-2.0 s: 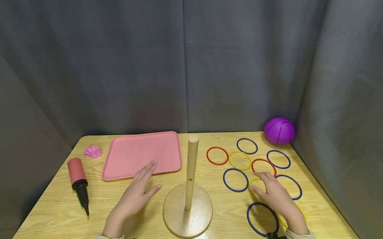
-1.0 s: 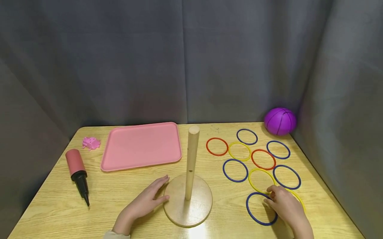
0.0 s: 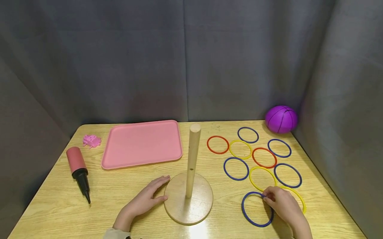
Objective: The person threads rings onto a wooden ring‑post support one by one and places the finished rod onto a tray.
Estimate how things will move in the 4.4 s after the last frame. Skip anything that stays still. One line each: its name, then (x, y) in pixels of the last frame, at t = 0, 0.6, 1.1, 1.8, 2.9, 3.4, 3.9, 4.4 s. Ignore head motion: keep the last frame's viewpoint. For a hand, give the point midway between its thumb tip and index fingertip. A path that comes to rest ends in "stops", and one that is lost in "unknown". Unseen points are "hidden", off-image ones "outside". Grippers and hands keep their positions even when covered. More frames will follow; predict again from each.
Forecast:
blue plastic ring: (257, 209) (248, 196) (236, 175) (225, 140) (198, 157) (195, 170) (192, 185) (193, 192)
right hand: (260, 194) (252, 181) (242, 161) (233, 129) (212, 148) (207, 161) (203, 172) (200, 178)

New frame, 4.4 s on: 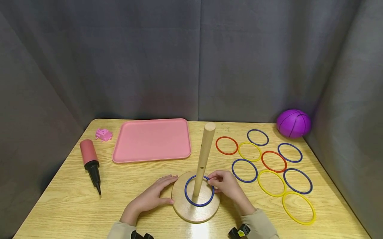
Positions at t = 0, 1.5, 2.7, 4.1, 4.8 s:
blue plastic ring: (245, 171) (245, 171) (242, 174) (241, 142) (216, 141)
right hand: (208, 177) (241, 157) (247, 164) (249, 135) (232, 134)

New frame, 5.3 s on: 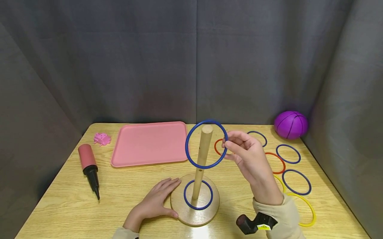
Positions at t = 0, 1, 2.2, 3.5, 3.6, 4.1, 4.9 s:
blue plastic ring: (206, 145) (203, 166) (201, 192) stops
red plastic ring: (226, 148) (226, 148) (226, 148) (226, 148) (226, 148) (225, 148) (222, 157)
right hand: (225, 139) (219, 158) (211, 179) (230, 145) (231, 142) (230, 140) (227, 148)

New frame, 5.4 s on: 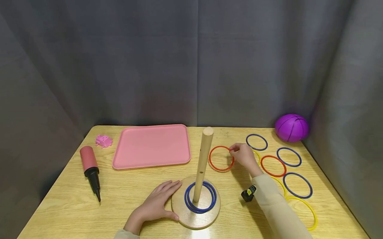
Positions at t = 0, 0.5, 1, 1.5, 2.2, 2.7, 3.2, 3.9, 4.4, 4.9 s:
red plastic ring: (221, 159) (221, 142) (220, 133) (233, 116) (213, 131) (203, 153) (198, 168) (197, 182) (200, 193) (199, 193)
right hand: (229, 149) (230, 136) (231, 128) (245, 118) (231, 129) (220, 148) (212, 161) (209, 173) (209, 180) (212, 179)

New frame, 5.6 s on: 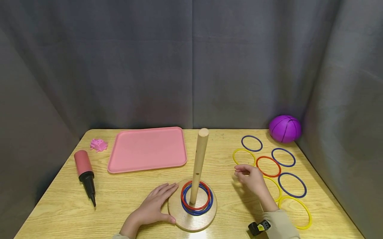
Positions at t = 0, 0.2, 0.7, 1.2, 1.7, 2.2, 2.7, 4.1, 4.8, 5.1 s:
yellow plastic ring: (267, 189) (267, 189) (267, 189) (267, 189) (260, 191) (254, 187) (243, 172) (208, 143) (204, 155) (203, 160)
right hand: (233, 168) (241, 166) (256, 167) (260, 172) (258, 176) (255, 172) (247, 159) (224, 136) (221, 148) (219, 153)

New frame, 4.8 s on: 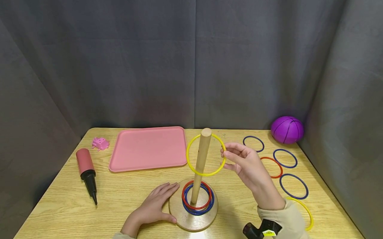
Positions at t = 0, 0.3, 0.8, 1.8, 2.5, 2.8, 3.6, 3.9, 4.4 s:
yellow plastic ring: (206, 155) (204, 160) (201, 169) (197, 193) stops
right hand: (223, 148) (221, 153) (216, 162) (207, 180) (208, 181) (216, 179) (264, 178) (277, 180) (292, 187)

